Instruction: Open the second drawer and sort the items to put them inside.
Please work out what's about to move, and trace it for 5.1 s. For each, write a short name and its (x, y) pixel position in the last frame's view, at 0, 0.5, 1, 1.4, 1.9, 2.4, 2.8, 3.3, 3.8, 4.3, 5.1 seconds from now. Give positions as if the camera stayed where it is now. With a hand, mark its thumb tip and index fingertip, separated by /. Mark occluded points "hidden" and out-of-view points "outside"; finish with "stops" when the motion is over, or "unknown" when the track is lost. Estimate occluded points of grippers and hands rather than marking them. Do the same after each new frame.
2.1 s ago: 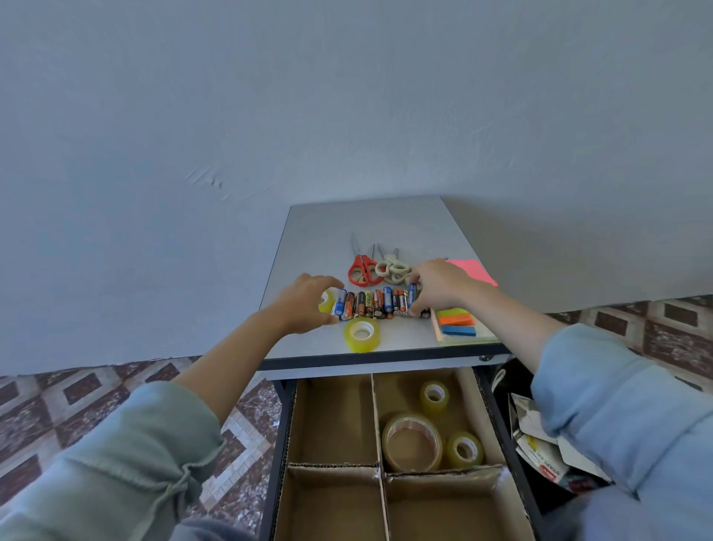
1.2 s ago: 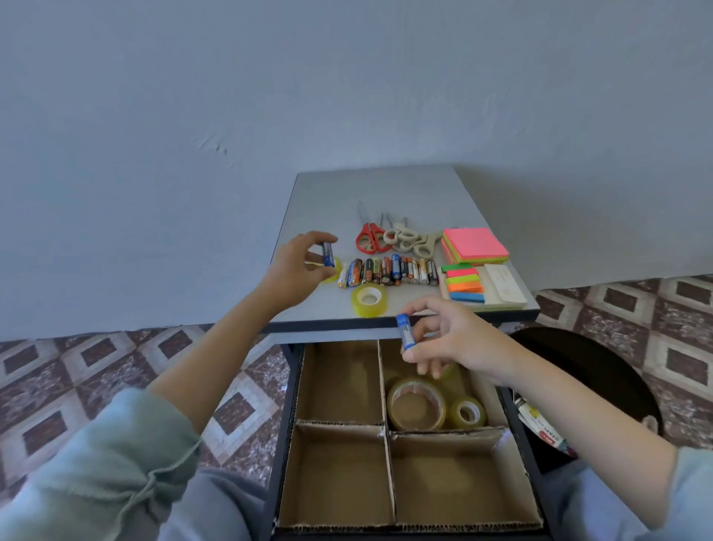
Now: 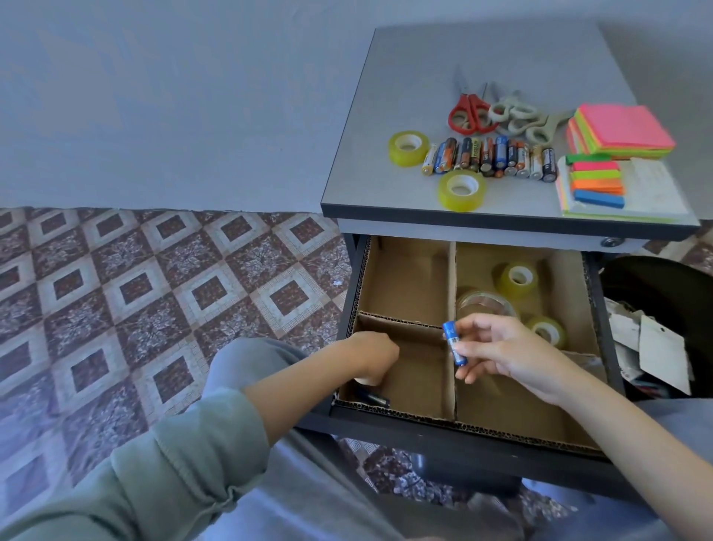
blue battery: (455, 344) (384, 385) (367, 394) stops
orange and black battery: (449, 154) (449, 154) (449, 154) (449, 154) (449, 154) (449, 154) (447, 154) (444, 132) (423, 235) (390, 357) (367, 381)
bright blue battery: (501, 152) (501, 152) (501, 152) (501, 152) (501, 152) (501, 152) (501, 153) (511, 136) (526, 191) (445, 334) (452, 342)
left hand: (373, 360)/(375, 366) (360, 376)/(370, 302) (360, 378)/(366, 298) (358, 378)/(365, 299) (369, 271)/(366, 241) (432, 158)/(436, 131) (446, 168)/(466, 125) (444, 148)/(458, 101) (419, 250)/(427, 227) (397, 359)/(398, 355) (370, 358)/(373, 365)
right hand: (450, 349)/(443, 340) (382, 387)/(375, 377) (387, 388)/(374, 386) (387, 382)/(370, 382) (417, 324)/(413, 329) (530, 168)/(531, 139) (495, 170)/(499, 125) (500, 155)/(499, 111) (515, 217)/(504, 176) (441, 337)/(436, 327) (449, 348)/(443, 339)

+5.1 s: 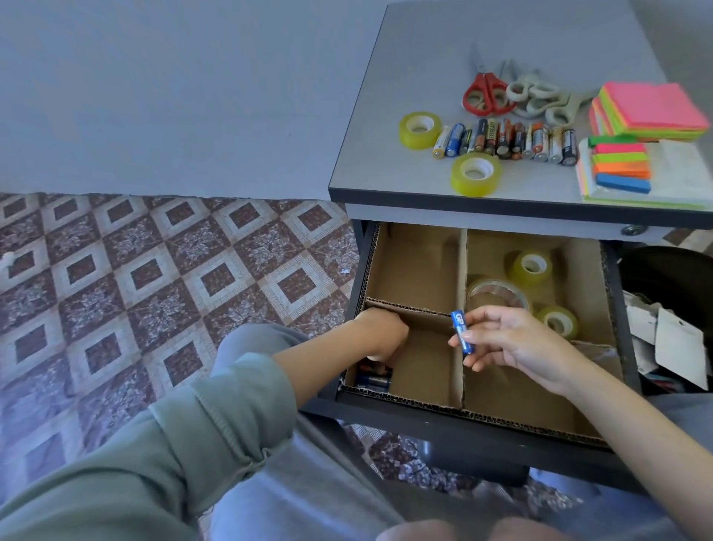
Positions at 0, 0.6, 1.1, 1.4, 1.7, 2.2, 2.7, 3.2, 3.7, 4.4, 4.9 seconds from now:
bright blue battery: (462, 332) (453, 336) (382, 362) stops
white and yellow battery: (442, 142) (442, 142) (442, 142) (442, 142) (442, 142) (442, 142) (442, 142) (439, 142) (438, 120) (411, 311) (395, 347)
white and gold battery: hidden hidden hidden hidden hidden (555, 144) (555, 144) (550, 142) (580, 96) (486, 281) (474, 316)
left hand: (377, 347)/(381, 354) (378, 320)/(388, 304) (364, 313)/(367, 274) (365, 312)/(368, 273) (367, 310)/(369, 271) (373, 257)/(370, 258) (441, 151)/(449, 116) (446, 152)/(465, 108) (442, 132)/(457, 83) (421, 312)/(423, 298) (377, 335)/(385, 336)
right hand: (458, 338)/(453, 329) (450, 343)/(441, 328) (386, 362)/(383, 356) (376, 351)/(375, 353) (379, 351)/(377, 351) (444, 298)/(442, 305) (576, 143)/(575, 119) (548, 158)/(553, 135) (571, 119)/(576, 79) (482, 286)/(471, 259) (468, 324)/(462, 305)

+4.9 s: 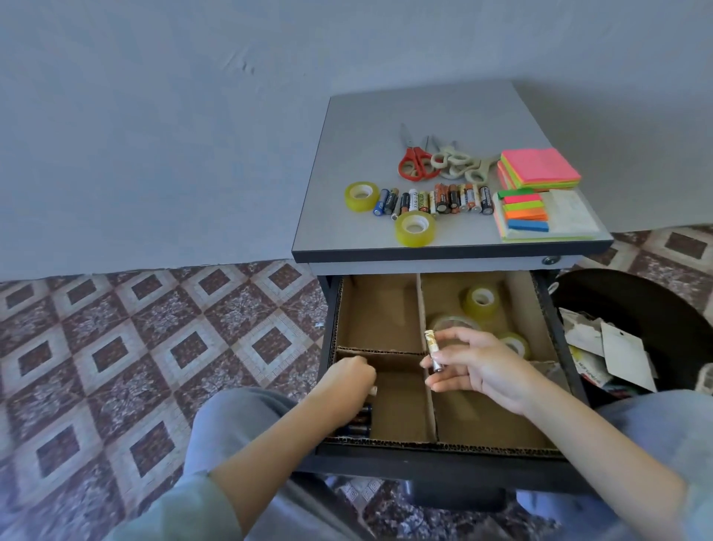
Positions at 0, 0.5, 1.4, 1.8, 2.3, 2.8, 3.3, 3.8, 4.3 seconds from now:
white and yellow battery: (371, 392) (366, 398) (357, 398) stops
white and gold battery: (433, 350) (440, 359) (365, 389) (358, 390) stops
black and copper battery: (441, 200) (441, 200) (441, 200) (441, 200) (441, 200) (441, 200) (441, 200) (439, 198) (414, 212)
black and copper battery: (455, 199) (455, 199) (455, 199) (455, 199) (455, 199) (455, 199) (455, 199) (452, 197) (472, 186)
left hand: (352, 381)/(361, 381) (350, 375)/(351, 387) (343, 349)/(335, 322) (343, 347)/(336, 319) (342, 343)/(335, 324) (380, 222)/(378, 216) (441, 205)/(443, 163) (442, 210)/(448, 162) (424, 222)/(425, 193)
right hand: (428, 358)/(422, 342) (437, 367)/(429, 358) (377, 385)/(367, 379) (369, 403)/(356, 391) (376, 377)/(374, 380) (467, 233)/(464, 231) (452, 204)/(453, 170) (446, 207)/(445, 176) (462, 208)/(456, 166)

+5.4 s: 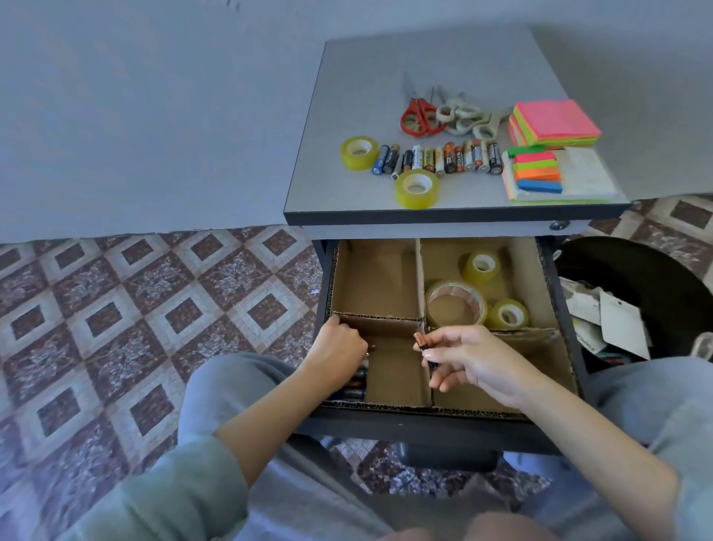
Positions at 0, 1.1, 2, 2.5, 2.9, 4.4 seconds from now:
black and copper battery: (424, 347) (403, 347) (363, 338) (358, 337) stops
left hand: (349, 340)/(347, 350) (347, 362)/(353, 359) (316, 345)/(322, 328) (318, 347)/(323, 331) (316, 335)/(320, 311) (374, 207)/(367, 211)
right hand: (422, 358)/(413, 352) (409, 356)/(407, 351) (380, 358)/(381, 334) (377, 352)/(379, 336) (375, 348)/(366, 341) (437, 223)/(440, 224)

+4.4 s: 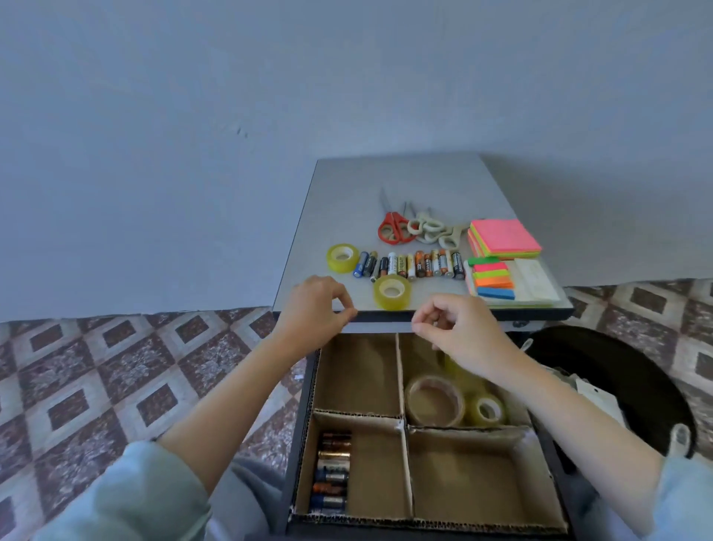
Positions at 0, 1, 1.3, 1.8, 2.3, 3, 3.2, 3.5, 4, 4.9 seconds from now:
black battery: (370, 264) (369, 248) (370, 286) (347, 338) (350, 347) (363, 382) (364, 414) (362, 450) (363, 471) (364, 509)
pair of silver and orange batteries: (439, 262) (439, 262) (440, 260) (439, 260) (440, 256) (434, 268) (426, 322) (417, 408) (410, 417) (399, 419)
left hand: (355, 307)/(349, 310) (371, 252)/(387, 220) (376, 296)/(389, 254) (353, 348)/(367, 306) (356, 358)/(368, 315) (371, 398)/(369, 347) (370, 433)/(369, 384) (368, 464)/(377, 432) (382, 502)/(352, 489) (335, 399)/(340, 393)
right hand: (409, 325)/(411, 329) (469, 279)/(465, 274) (439, 265)/(432, 249) (429, 275)/(428, 247) (432, 274)/(432, 244) (425, 291)/(425, 250) (416, 349)/(410, 300) (402, 432)/(397, 381) (397, 440)/(395, 395) (387, 443)/(377, 395)

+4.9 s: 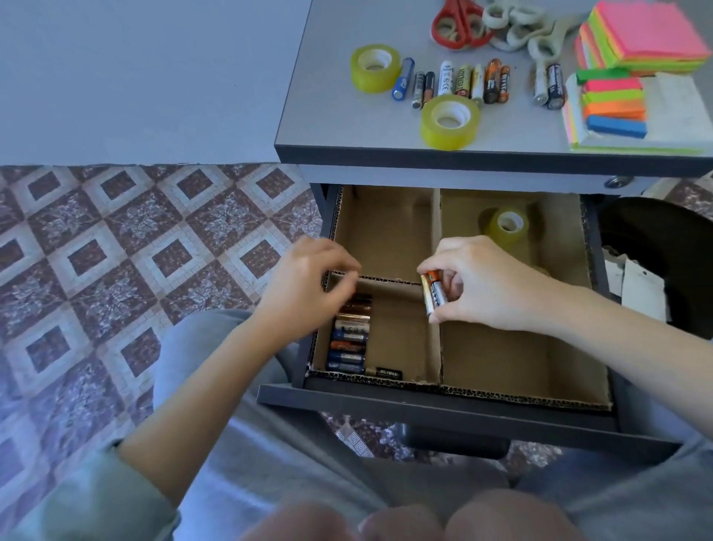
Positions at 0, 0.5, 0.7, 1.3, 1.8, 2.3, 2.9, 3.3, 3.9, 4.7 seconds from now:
pair of silver and orange batteries: (435, 292) (381, 340) (384, 353) (383, 359) (383, 357) (382, 357) (382, 361) (382, 361) hidden hidden
left hand: (356, 266)/(362, 260) (350, 242)/(327, 208) (352, 242)/(327, 208) (352, 241)/(329, 209) (351, 241)/(330, 209) (352, 241)/(329, 209) (349, 241)/(330, 213) (352, 213)/(349, 212) (498, 82)/(512, 34) (495, 88)/(520, 32)
right hand: (417, 317)/(408, 264) (394, 338)/(367, 332) (396, 345)/(361, 343) (387, 336)/(381, 336) (387, 333)/(380, 342) (379, 330)/(382, 334) (394, 306)/(387, 320) (501, 202)/(501, 210) (540, 87)/(546, 62) (529, 92)/(563, 64)

